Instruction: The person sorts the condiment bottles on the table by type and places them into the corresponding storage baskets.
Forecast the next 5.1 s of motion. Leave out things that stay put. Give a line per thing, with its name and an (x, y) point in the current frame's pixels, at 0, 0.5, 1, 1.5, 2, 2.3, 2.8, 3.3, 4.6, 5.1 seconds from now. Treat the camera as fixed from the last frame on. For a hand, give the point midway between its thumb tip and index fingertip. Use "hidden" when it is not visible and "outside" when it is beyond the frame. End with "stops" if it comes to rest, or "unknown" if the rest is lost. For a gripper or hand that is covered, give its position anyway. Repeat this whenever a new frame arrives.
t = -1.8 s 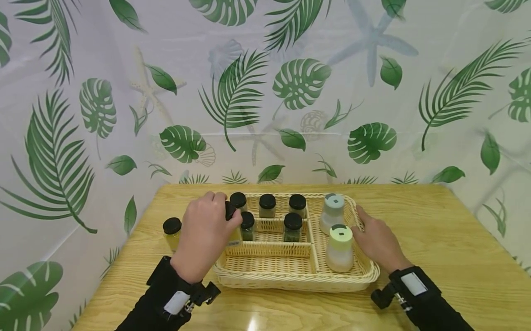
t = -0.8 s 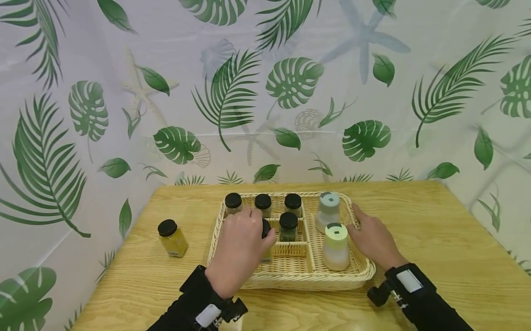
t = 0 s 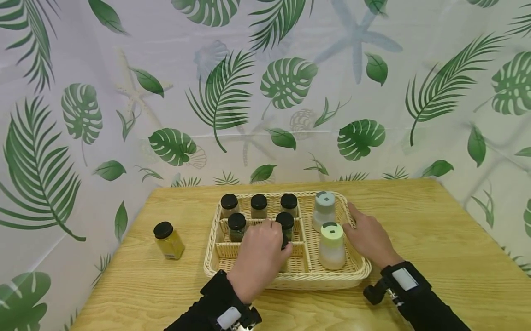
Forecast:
left hand: (291, 237) (297, 241) (298, 240) (299, 239) (299, 239) (295, 236) (267, 229) (230, 223) (186, 225) (184, 225)

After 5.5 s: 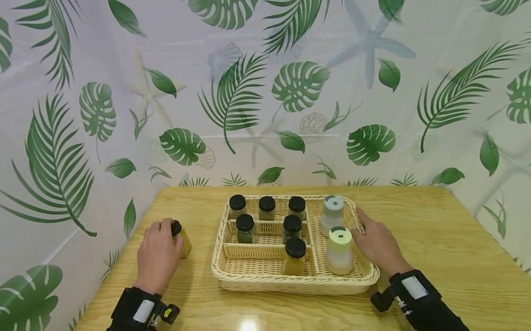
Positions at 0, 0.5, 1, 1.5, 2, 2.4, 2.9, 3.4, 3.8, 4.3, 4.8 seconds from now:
yellow spice jar with black lid: (180, 239) (180, 239) (181, 238) (185, 234) (192, 233) (200, 233) (214, 237) (229, 243) (235, 250) stops
left hand: (191, 224) (191, 224) (193, 221) (197, 218) (204, 217) (212, 216) (226, 221) (239, 227) (244, 233) stops

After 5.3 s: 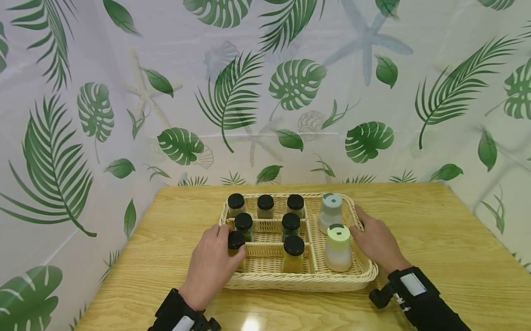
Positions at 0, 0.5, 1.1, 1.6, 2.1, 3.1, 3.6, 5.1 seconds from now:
left hand: (249, 233) (251, 233) (250, 233) (252, 232) (251, 233) (251, 231) (250, 230) (230, 234)

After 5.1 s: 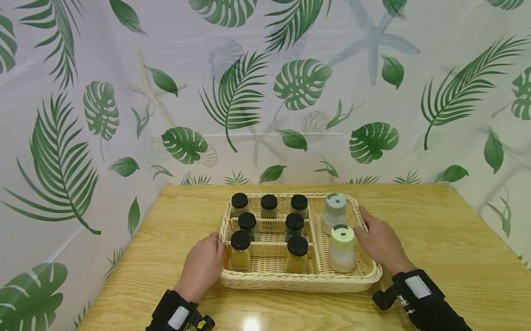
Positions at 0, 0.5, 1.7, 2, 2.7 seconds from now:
wicker basket with dividers: (297, 244) (298, 244) (296, 236) (296, 230) (296, 219)
left hand: (233, 234) (233, 234) (235, 229) (235, 225) (238, 215)
right hand: (358, 209) (358, 210) (355, 204) (353, 200) (350, 191)

